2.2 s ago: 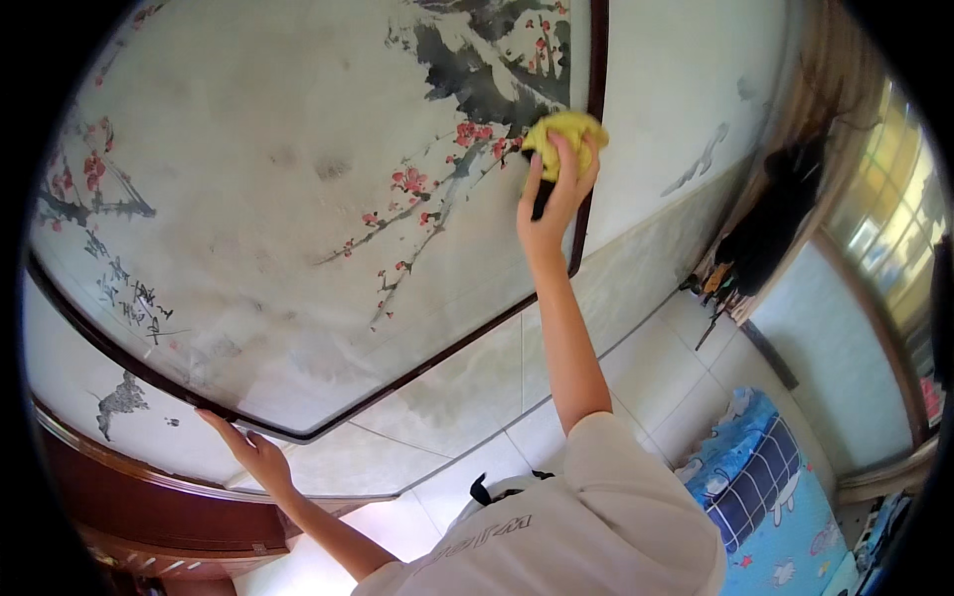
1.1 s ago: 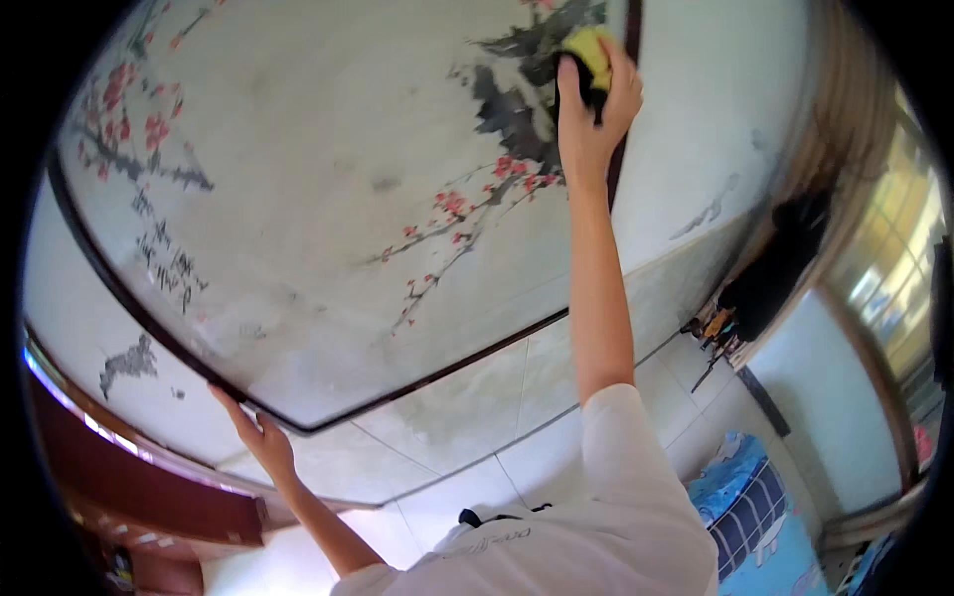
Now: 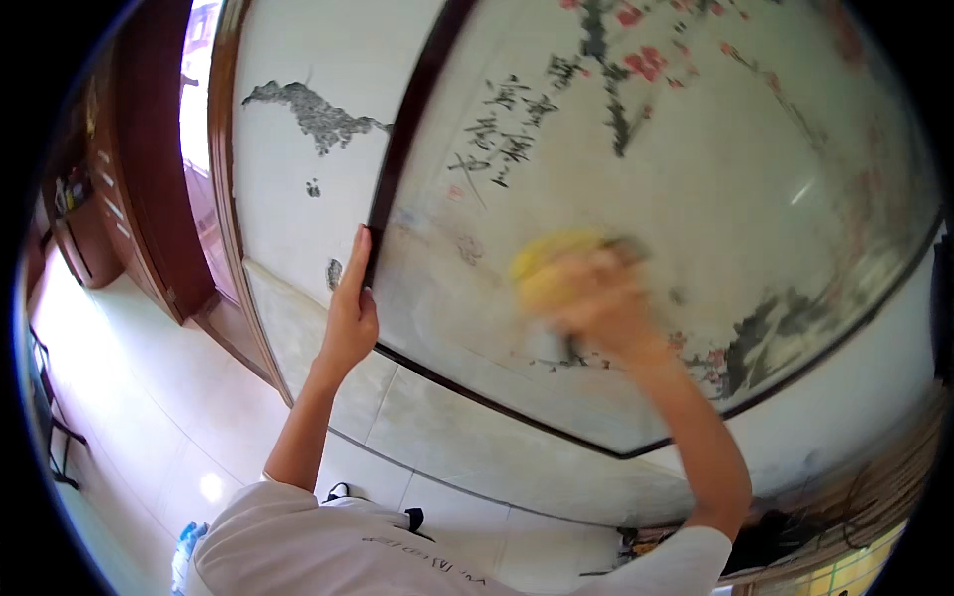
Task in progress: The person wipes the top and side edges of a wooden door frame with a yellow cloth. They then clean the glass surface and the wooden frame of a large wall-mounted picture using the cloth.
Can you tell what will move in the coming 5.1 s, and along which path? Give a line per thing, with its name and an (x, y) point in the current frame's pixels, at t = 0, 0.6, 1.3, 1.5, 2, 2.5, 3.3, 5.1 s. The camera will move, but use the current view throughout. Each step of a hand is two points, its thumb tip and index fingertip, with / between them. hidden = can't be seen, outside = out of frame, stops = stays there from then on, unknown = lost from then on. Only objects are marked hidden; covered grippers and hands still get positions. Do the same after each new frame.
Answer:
yellow and dark gray cleaning cloth: (566, 271) (532, 131) (499, 90) outside outside (708, 134) (889, 217) (833, 317)
right hand: (578, 292)/(571, 272) (537, 163)/(536, 138) (512, 114)/(497, 83) (574, 4)/outside outside (695, 171)/(711, 143) (859, 197)/(880, 193) (816, 319)/(848, 308)

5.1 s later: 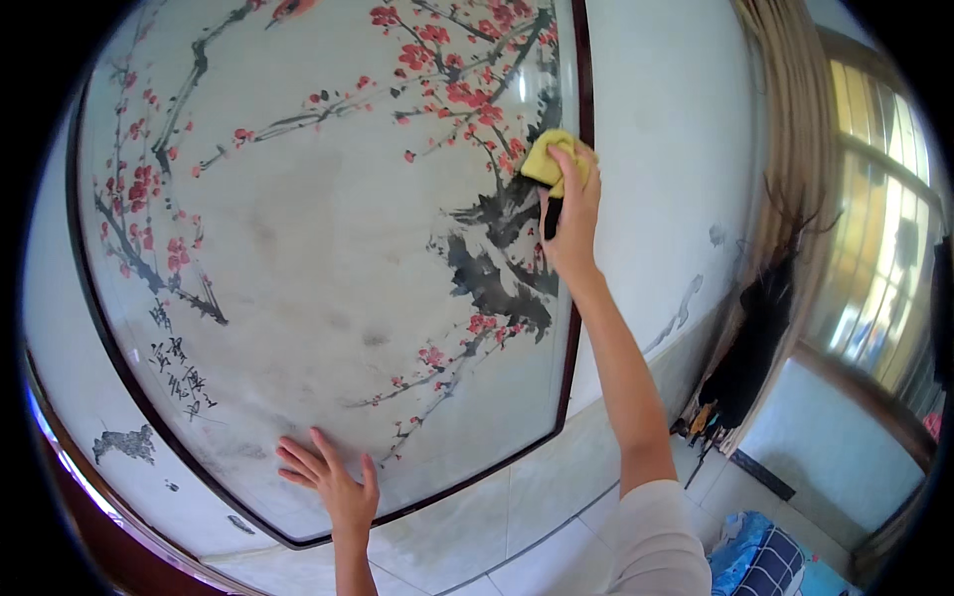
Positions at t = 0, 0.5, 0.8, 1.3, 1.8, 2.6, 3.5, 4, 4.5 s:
yellow and dark gray cleaning cloth: (553, 164) (388, 125) (450, 46) (223, 218) (164, 301) (143, 305) hidden outside (148, 181)
left hand: (363, 457)/(309, 430) (371, 458)/(316, 429) (368, 459)/(318, 431) (378, 461)/(339, 428) (397, 461)/(366, 428) (394, 456)/(366, 423) (401, 453)/(376, 420) (378, 465)/(347, 430) (369, 457)/(331, 425)
right hand: (545, 183)/(552, 141) (392, 159)/(379, 132) (448, 82)/(448, 55) (229, 258)/(217, 238) (170, 287)/(153, 282) (157, 302)/(134, 297) unknown

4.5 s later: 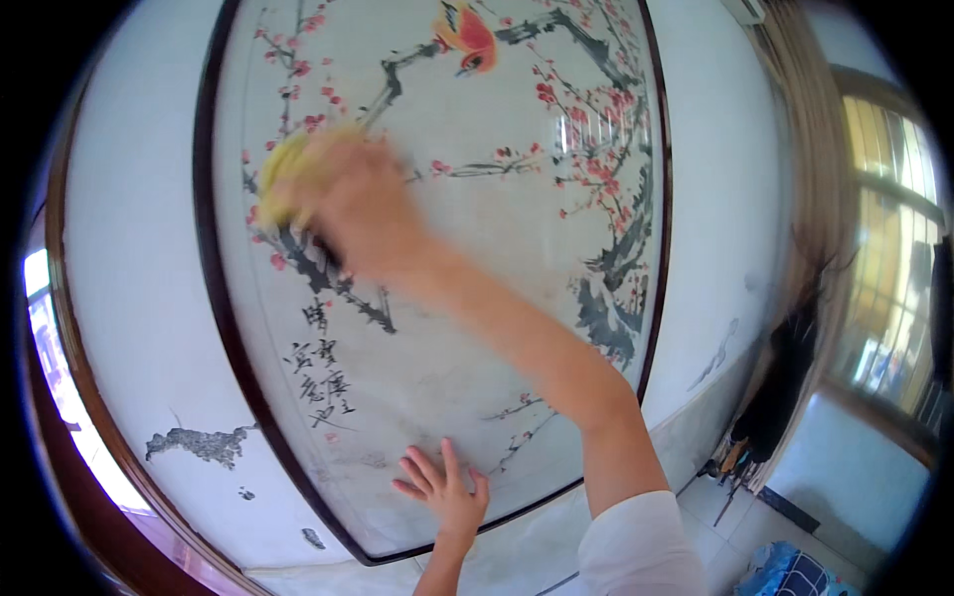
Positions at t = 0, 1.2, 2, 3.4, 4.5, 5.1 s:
yellow and dark gray cleaning cloth: (303, 182) (644, 98) outside (315, 2) (650, 64) outside
left hand: (468, 472)/(441, 440) (455, 482)/(432, 448) outside/(638, 578) (388, 389)/(396, 338) (399, 383)/(408, 336) (435, 373)/(435, 328)
right hand: (341, 186)/(314, 164) (634, 107)/(648, 86) outside outside (641, 68)/(653, 49) outside

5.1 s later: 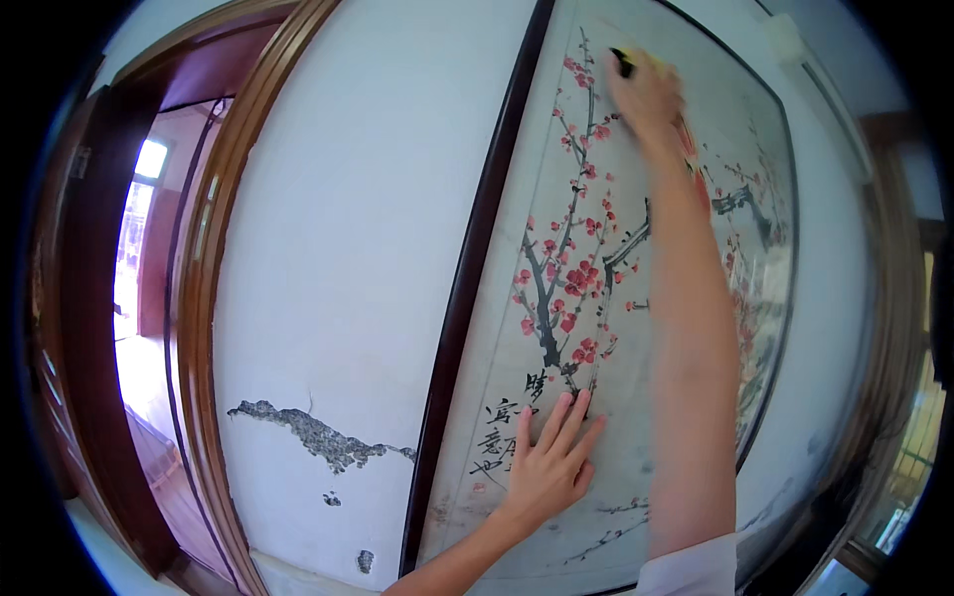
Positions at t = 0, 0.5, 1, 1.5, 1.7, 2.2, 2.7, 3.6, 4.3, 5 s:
yellow and dark gray cleaning cloth: (629, 63) (630, 82) (780, 188) (602, 44) (610, 44) (761, 135) (548, 38) (483, 298) (268, 542) (263, 571)
left hand: (579, 458)/(598, 421) (560, 459)/(583, 421) (557, 458)/(576, 420) (563, 466)/(582, 430) (554, 470)/(575, 434) (562, 469)/(582, 435) (569, 464)/(588, 429) (411, 406)/(388, 369) (223, 505)/(222, 505) (221, 566)/(218, 557)
right hand: (608, 65)/(636, 54) (631, 74)/(636, 56) (774, 188)/(786, 184) (609, 53)/(611, 41) (621, 67)/(610, 47) (752, 139)/(766, 134) (545, 55)/(549, 28) (546, 256)/(477, 242) (278, 502)/(276, 502) (273, 536)/(284, 538)

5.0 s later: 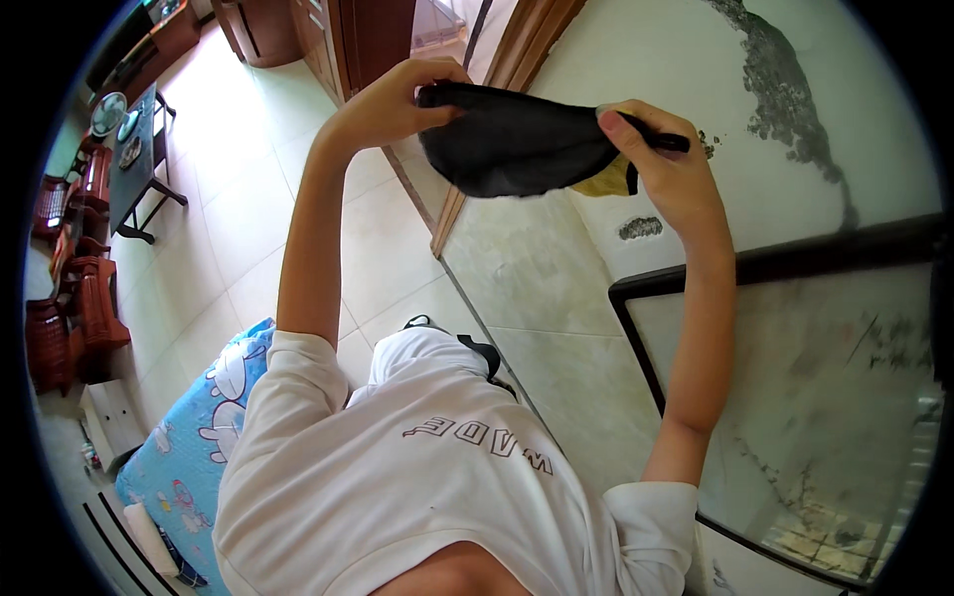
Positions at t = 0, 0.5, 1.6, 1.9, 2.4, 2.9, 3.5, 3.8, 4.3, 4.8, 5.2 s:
yellow and dark gray cleaning cloth: (525, 142) (508, 196) (587, 178) (529, 166) (461, 199) (492, 271) (559, 92) (567, 42) (572, 26) (616, 49) (590, 45)
left hand: (463, 110)/(468, 99) (478, 109)/(478, 100) (565, 101)/(576, 60) (566, 92)/(600, 39) (400, 87)/(439, 88) (463, 250)/(473, 261) (444, 94)/(466, 68) outside outside outside outside
right hand: (601, 112)/(602, 128) (567, 144)/(560, 151) (644, 120)/(652, 99) (618, 148)/(624, 87) (484, 223)/(477, 191) (513, 269)/(504, 248) (563, 161)/(558, 135) (680, 47)/outside (691, 22)/(643, 7) (758, 36)/outside (730, 73)/(658, 26)

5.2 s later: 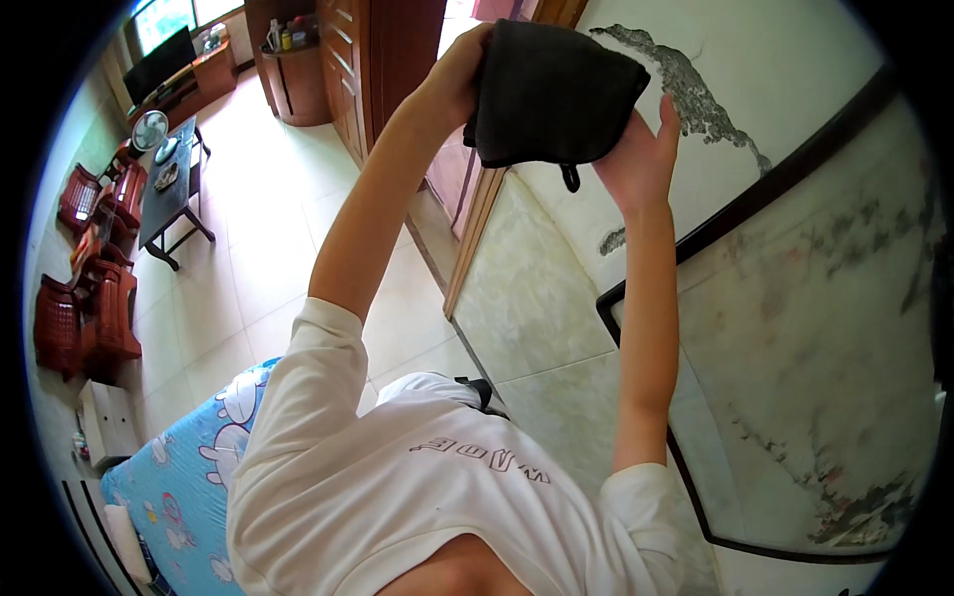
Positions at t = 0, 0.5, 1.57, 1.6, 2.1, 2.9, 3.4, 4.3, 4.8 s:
yellow and dark gray cleaning cloth: (552, 94) (544, 162) (735, 404) (735, 426) (831, 552) hidden hidden hidden hidden
left hand: (497, 25)/(526, 35) (478, 133)/(531, 143) (705, 360)/(757, 389) (710, 375)/(759, 405) (788, 434)/(837, 437) (802, 362)/(845, 333) (802, 359)/(842, 328) (797, 358)/(843, 332) (778, 360)/(820, 350)
right hand: (646, 92)/(594, 72) (575, 135)/(574, 130) (713, 446)/(704, 360) (720, 451)/(716, 374) (839, 567)/(847, 553) unknown

